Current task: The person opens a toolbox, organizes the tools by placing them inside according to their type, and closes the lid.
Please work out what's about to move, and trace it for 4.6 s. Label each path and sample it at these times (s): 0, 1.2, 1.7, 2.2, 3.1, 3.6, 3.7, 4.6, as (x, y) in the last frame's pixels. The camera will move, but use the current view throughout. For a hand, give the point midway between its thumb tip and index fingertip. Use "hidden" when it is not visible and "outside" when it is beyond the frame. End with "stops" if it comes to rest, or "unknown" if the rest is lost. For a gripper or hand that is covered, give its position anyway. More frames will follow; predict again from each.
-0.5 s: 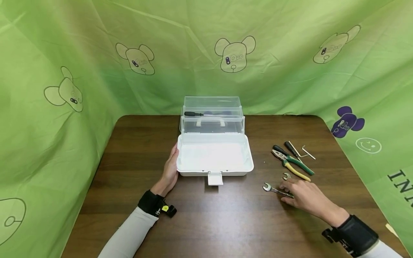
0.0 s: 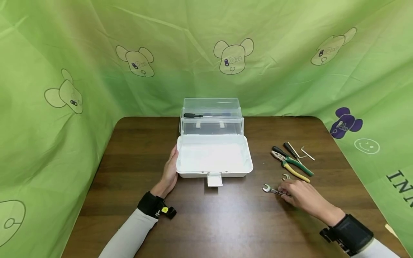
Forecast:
silver open-end wrench: (284, 194) (284, 193) (284, 193) (283, 193) (284, 192) (286, 190) (286, 188) (276, 165)
right hand: (286, 197) (289, 196) (290, 195) (291, 195) (288, 196) (288, 194) (287, 193) (277, 168)

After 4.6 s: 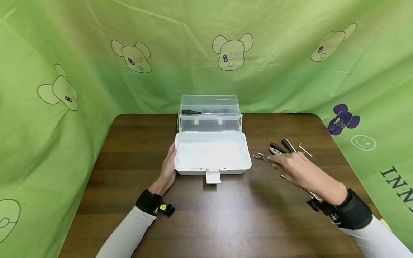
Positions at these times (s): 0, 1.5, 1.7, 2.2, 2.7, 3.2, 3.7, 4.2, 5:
silver open-end wrench: (274, 163) (225, 131) (223, 130) (220, 133) stops
right hand: (276, 166) (227, 134) (226, 133) (225, 135) (224, 137) (224, 136) (223, 137) (233, 132) (254, 137)

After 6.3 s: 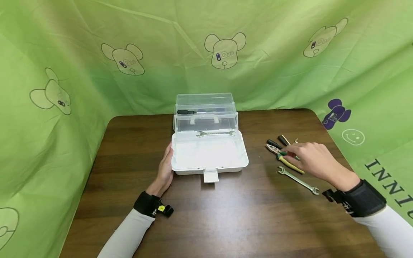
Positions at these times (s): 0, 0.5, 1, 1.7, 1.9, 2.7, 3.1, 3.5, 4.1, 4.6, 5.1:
silver open-end wrench: (298, 181) (298, 181) (298, 181) (298, 180) (298, 180) (298, 178) (298, 178) (298, 178) (297, 177) (293, 170) (284, 161)
right hand: (289, 157) (302, 172) (304, 185) (304, 184) (305, 184) (308, 183) (307, 182) (307, 182) (305, 181) (300, 173) (290, 165)

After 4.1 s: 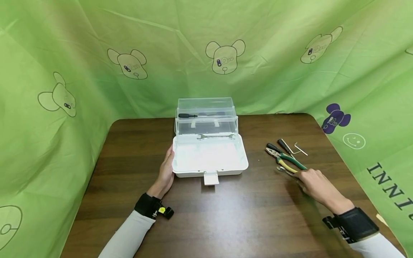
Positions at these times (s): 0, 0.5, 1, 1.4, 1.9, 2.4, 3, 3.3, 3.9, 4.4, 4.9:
silver open-end wrench: (297, 178) (292, 171) (283, 162) (274, 154) (260, 144) (243, 136) (225, 129) (220, 128) (215, 130) stops
right hand: (305, 183) (299, 175) (289, 167) (284, 158) (269, 148) (251, 138) (235, 130) (229, 128) (222, 129) stops

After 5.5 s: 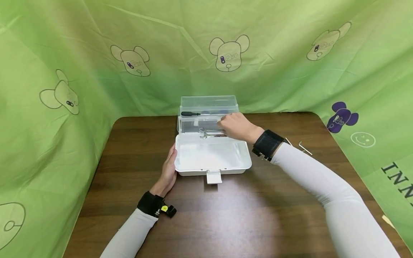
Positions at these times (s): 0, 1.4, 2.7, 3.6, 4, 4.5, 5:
right hand: (229, 129) (267, 128) (292, 151) (294, 161) stops

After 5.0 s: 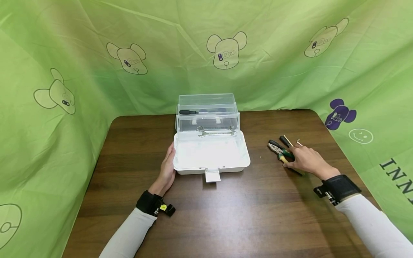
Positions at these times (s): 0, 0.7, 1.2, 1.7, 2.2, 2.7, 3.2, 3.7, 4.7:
green and yellow pliers: (285, 155) (285, 155) (285, 155) (284, 152) (273, 146) (259, 147) (237, 149) (219, 154) (212, 156)
right hand: (291, 159) (293, 163) (294, 164) (292, 157) (284, 151) (270, 150) (251, 152) (233, 157) (225, 158)

